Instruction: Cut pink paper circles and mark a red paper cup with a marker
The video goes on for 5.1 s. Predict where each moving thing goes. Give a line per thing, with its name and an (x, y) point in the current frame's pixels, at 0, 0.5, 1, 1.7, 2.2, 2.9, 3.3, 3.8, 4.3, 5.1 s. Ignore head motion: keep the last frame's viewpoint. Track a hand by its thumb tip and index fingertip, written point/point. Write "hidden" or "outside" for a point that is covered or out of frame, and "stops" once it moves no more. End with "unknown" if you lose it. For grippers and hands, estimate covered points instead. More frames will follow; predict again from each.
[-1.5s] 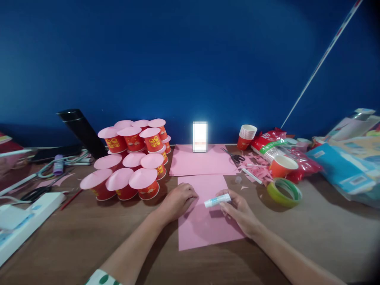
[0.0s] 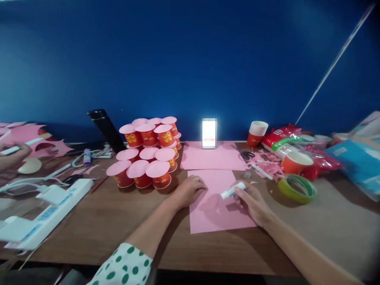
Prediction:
white glue stick: (233, 191) (235, 191) (239, 187) (215, 182) (216, 188) (209, 195) (208, 195) (209, 197) (210, 199) (215, 195)
right hand: (234, 188)/(233, 190) (235, 186)/(235, 191) (239, 182)/(239, 187) (214, 183)/(215, 180) (214, 187)/(214, 191) (207, 196)/(206, 199) (206, 197)/(205, 198) (205, 201)/(205, 198) (204, 204)/(204, 200) (209, 194)/(212, 201)

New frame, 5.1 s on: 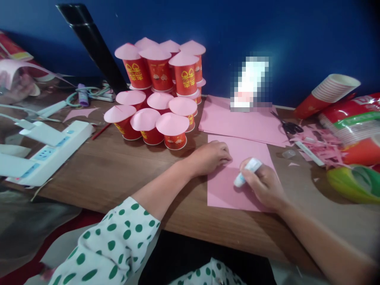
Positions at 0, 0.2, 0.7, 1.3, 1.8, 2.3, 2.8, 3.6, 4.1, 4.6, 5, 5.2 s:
white glue stick: (248, 172) (253, 168) (239, 175) (250, 172) (239, 170) (249, 164) (240, 170) (248, 168) (239, 169) (267, 168) (302, 138) (302, 146)
right hand: (240, 169)/(241, 177) (249, 163)/(246, 169) (230, 178)/(230, 176) (241, 170)/(241, 175) (230, 174)/(231, 173) (245, 163)/(241, 166) (233, 172)/(233, 169) (244, 164)/(240, 173) (231, 173)/(231, 174) (266, 165)/(258, 166) (299, 141)/(297, 131) (308, 148)/(303, 140)

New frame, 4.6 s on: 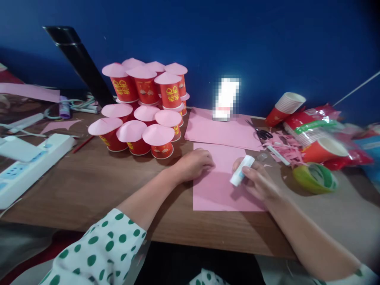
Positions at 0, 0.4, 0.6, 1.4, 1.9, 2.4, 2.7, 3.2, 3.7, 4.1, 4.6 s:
white glue stick: (242, 170) (269, 143) (272, 149) (271, 157) stops
pink paper circle: (217, 172) (217, 172) (217, 172) (219, 161) (216, 157) (220, 153) (224, 151) (225, 152) (225, 150) stops
right hand: (240, 167)/(235, 169) (266, 146)/(265, 138) (276, 151)/(272, 144) (231, 160)/(230, 153) (221, 163)/(222, 160) (227, 157)/(230, 144) (231, 155)/(229, 144) (229, 159)/(222, 152) (229, 159)/(227, 160) (230, 161)/(227, 157) (227, 159)/(223, 154)

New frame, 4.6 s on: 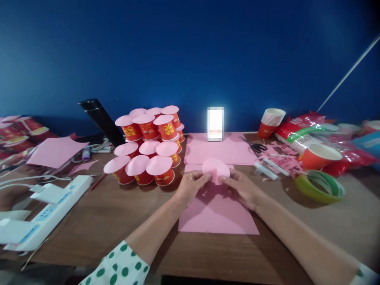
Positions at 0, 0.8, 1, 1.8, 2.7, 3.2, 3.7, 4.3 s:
left hand: (212, 174)/(212, 180) (213, 174)/(213, 177) (213, 174)/(213, 178) (220, 181)/(216, 176) (216, 176)/(209, 168) (217, 178)/(212, 167) (216, 180)/(214, 168) (213, 174)/(213, 166)
right hand: (219, 179)/(217, 174) (219, 175)/(217, 173) (218, 176)/(218, 175) (217, 178)/(218, 174) (213, 184)/(213, 171) (214, 182)/(216, 170) stops

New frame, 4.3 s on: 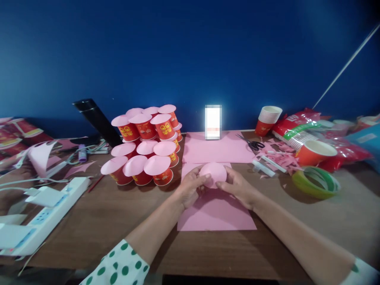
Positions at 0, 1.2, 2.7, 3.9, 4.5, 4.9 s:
pink paper circle: (213, 175) (209, 176) (215, 183) (214, 183) (210, 178) (211, 180)
left hand: (211, 173)/(212, 165) (210, 173)/(206, 162) (214, 178)/(211, 168) (216, 180)/(209, 183) (211, 174)/(209, 171) (212, 174)/(210, 172)
right hand: (215, 181)/(213, 170) (217, 176)/(216, 169) (218, 177)/(217, 168) (217, 177)/(216, 170) (225, 166)/(224, 165) (281, 141)/(278, 140)

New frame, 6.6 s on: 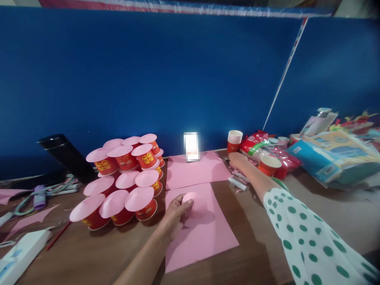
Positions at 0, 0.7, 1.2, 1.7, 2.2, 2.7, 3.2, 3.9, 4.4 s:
black-handled scissors: (224, 162) (221, 162) (212, 198) (209, 204) stops

